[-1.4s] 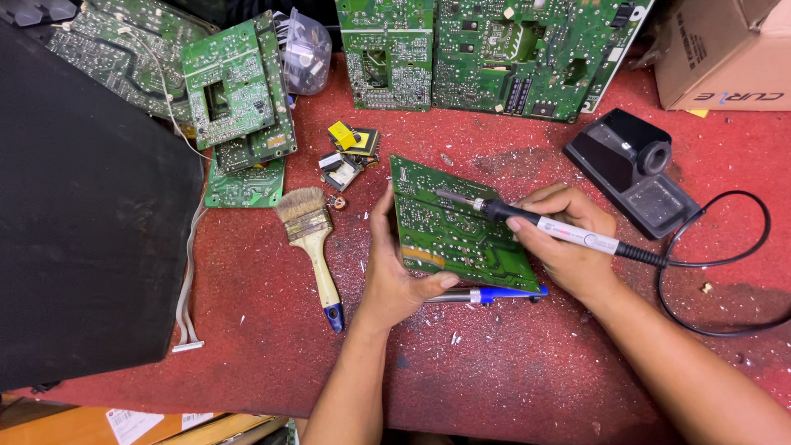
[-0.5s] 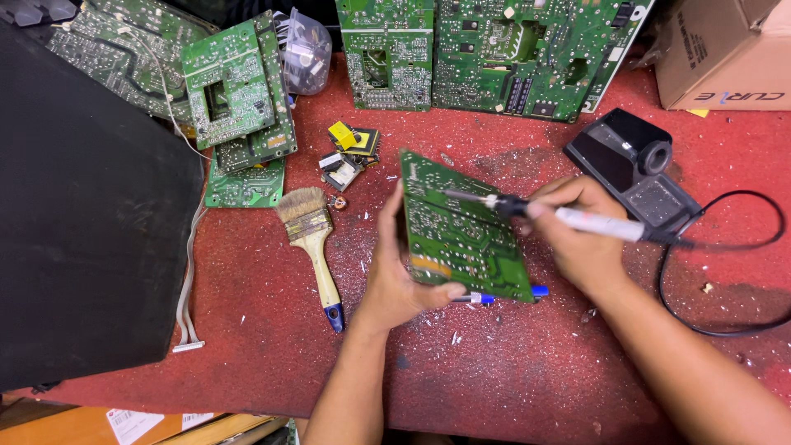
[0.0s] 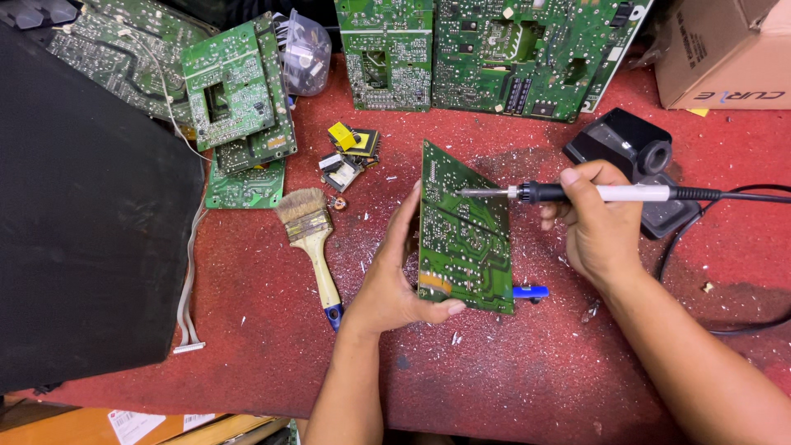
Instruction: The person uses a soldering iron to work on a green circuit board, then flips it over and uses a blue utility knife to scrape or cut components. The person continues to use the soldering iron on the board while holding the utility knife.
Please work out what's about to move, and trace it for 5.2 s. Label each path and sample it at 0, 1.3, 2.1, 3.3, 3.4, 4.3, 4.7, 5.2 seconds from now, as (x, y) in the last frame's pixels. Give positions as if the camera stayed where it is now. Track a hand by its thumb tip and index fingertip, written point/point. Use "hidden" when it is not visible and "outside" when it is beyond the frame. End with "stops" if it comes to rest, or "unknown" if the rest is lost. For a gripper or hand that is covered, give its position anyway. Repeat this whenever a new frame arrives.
green circuit board with brown component side: (466, 231) (466, 231) (466, 232) (470, 240) (463, 241) (480, 202) (490, 201) (488, 203)
white and black soldering iron: (583, 193) (584, 202) (581, 208) (780, 184) (759, 178) (726, 186) stops
left hand: (457, 315)/(412, 186) (463, 310)/(415, 186) (462, 309)/(411, 187) (486, 310)/(408, 193) (491, 311)/(400, 201) (460, 246)/(392, 191) (485, 196)/(394, 171) (473, 196)/(421, 170)
right hand: (567, 172)/(567, 182) (559, 189)/(566, 199) (552, 193)/(563, 204) (774, 148)/(786, 171) (728, 148)/(746, 164) (527, 236)/(528, 223) (556, 213)/(543, 213) (561, 208)/(546, 215)

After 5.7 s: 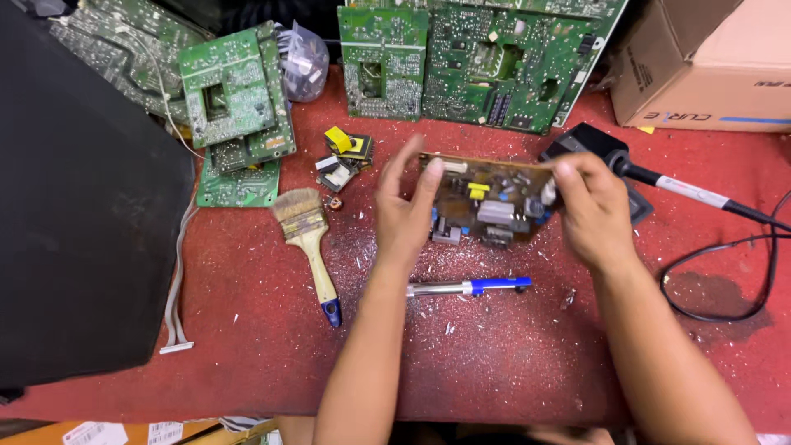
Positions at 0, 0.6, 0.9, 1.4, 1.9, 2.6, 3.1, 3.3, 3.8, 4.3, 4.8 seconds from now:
green circuit board with brown component side: (488, 198) (464, 192) (460, 191) (460, 194) (456, 195) (460, 194) (456, 194) (455, 195) (454, 193) (462, 187) (471, 187)
left hand: (438, 168)/(418, 141) (439, 171)/(438, 164) (433, 171)/(432, 168) (433, 171)/(431, 165) (432, 173)/(431, 169) (431, 173)/(430, 168) (431, 174)/(429, 170) (430, 173)/(429, 170) (432, 174)/(430, 169) (431, 162)/(428, 158) (431, 163)/(427, 159)
right hand: (558, 165)/(547, 172) (467, 198)/(475, 139) (466, 199)/(471, 143) (466, 201)/(480, 142) (465, 201)/(480, 147) (474, 203)/(479, 146) (473, 203)/(476, 147) (463, 207)/(478, 148) (451, 197)/(477, 147) (449, 204)/(454, 156) (446, 182)/(460, 165)

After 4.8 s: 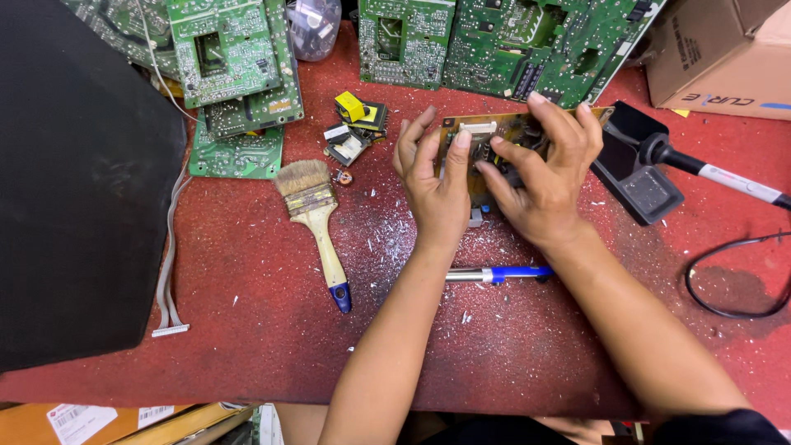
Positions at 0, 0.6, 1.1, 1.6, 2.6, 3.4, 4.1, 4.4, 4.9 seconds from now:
green circuit board with brown component side: (507, 167) (515, 179) (528, 204) (537, 190) (533, 179) (493, 167) (505, 167) (511, 170) (501, 182)
left hand: (464, 137)/(457, 133) (472, 158)/(469, 160) (482, 190)/(486, 187) (507, 213)/(482, 116) (489, 173)/(486, 156) (448, 150)/(443, 160) (456, 156)/(453, 158) (452, 153)/(454, 154) (509, 177)/(421, 114)
right hand: (480, 160)/(496, 142) (492, 189)/(526, 163) (534, 213)/(577, 188) (560, 221)/(605, 224) (566, 174)/(605, 142) (490, 184)/(502, 134) (498, 200)/(520, 143) (558, 145)/(598, 91) (551, 164)/(589, 134)

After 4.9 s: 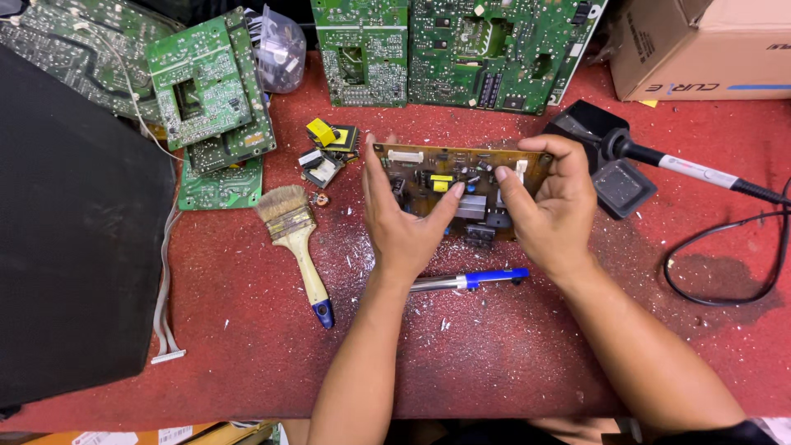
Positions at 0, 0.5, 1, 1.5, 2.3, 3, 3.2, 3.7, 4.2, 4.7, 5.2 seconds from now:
white and black soldering iron: (684, 167) (684, 167) (684, 167) (684, 167) (684, 158) (552, 217) (546, 221) (543, 227) (549, 241) (542, 236) (544, 245)
blue and silver desoldering pump: (463, 281) (463, 281) (463, 281) (463, 281) (456, 287) (346, 195) (356, 196) (365, 197) stops
left hand: (456, 189)/(366, 138) (461, 190)/(374, 139) (467, 218)/(381, 145) (439, 272)/(406, 230) (479, 292)/(483, 271) (342, 181)/(335, 164) (358, 186)/(353, 166) (375, 189)/(365, 164) stops
right hand: (498, 172)/(528, 141) (503, 176)/(530, 163) (505, 205)/(531, 207) (526, 248)/(523, 183) (656, 143)/(653, 139) (529, 209)/(531, 205) (526, 215)/(527, 209) (525, 221)/(525, 214) (524, 235)/(526, 234) (516, 230)/(518, 226) (516, 239)/(517, 236)

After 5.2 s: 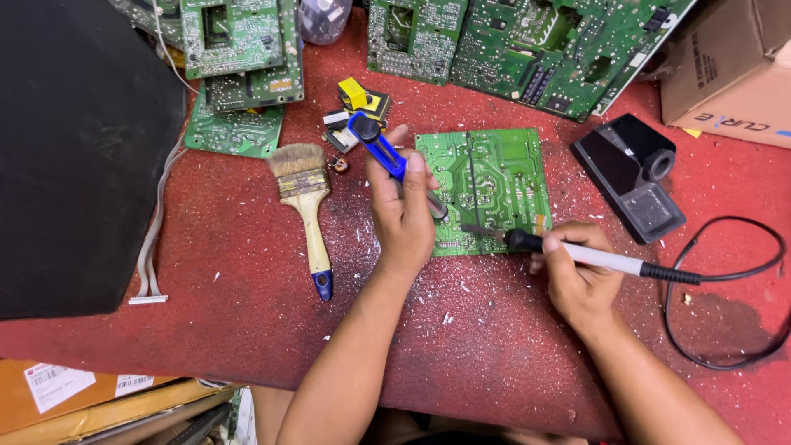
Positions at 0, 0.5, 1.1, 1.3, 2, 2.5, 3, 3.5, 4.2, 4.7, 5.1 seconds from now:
white and black soldering iron: (573, 252) (576, 247) (575, 253) (574, 252) (578, 250) (576, 243) (566, 208) (560, 185) (566, 189) stops
blue and silver desoldering pump: (398, 168) (398, 166) (397, 165) (397, 166) (399, 165) (399, 167) (400, 175) (373, 189) (371, 178) (384, 179) (385, 178)
left hand: (414, 162)/(404, 132) (415, 163)/(405, 133) (414, 161)/(403, 131) (414, 161)/(403, 131) (415, 162)/(405, 131) (415, 167)/(422, 151) (376, 176)/(425, 175) (310, 185)/(393, 199) (362, 162)/(364, 140) (375, 167)/(398, 160) (379, 166)/(402, 161)
right hand: (541, 242)/(541, 240) (548, 239)/(547, 238) (551, 244)/(549, 242) (548, 242)/(547, 239) (554, 241)/(552, 238) (550, 235)/(547, 234) (533, 201)/(537, 201) (543, 177)/(540, 187) (550, 177)/(548, 189) (551, 181)/(553, 192) (550, 183)/(551, 193)

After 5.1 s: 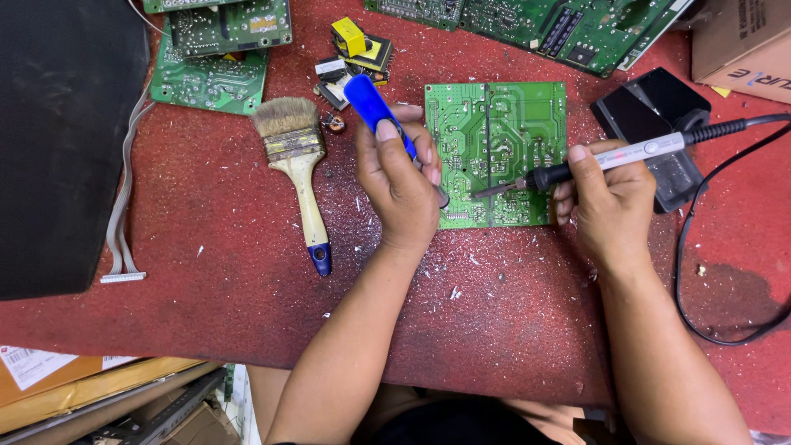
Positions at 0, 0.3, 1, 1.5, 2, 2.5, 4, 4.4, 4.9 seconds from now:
white and black soldering iron: (606, 159) (610, 167) (608, 174) (610, 180) (610, 196) (609, 195) (609, 198) (612, 195) (676, 181)
blue and silver desoldering pump: (395, 138) (397, 140) (403, 139) (404, 139) (406, 140) (407, 139) (417, 143) (420, 142) (398, 140)
left hand: (389, 124)/(414, 118) (391, 125)/(416, 119) (396, 131)/(422, 122) (396, 132)/(425, 121) (397, 133)/(426, 120) (408, 137)/(426, 119) (440, 143)/(438, 114) (442, 138)/(439, 108) (367, 140)/(422, 128)
right hand: (576, 146)/(576, 157) (567, 157)/(573, 164) (561, 167)/(569, 174) (560, 163)/(575, 181) (561, 175)/(567, 192) (560, 176)/(568, 192) (560, 178)/(566, 192) (568, 183)/(568, 188) (662, 160)/(639, 169)

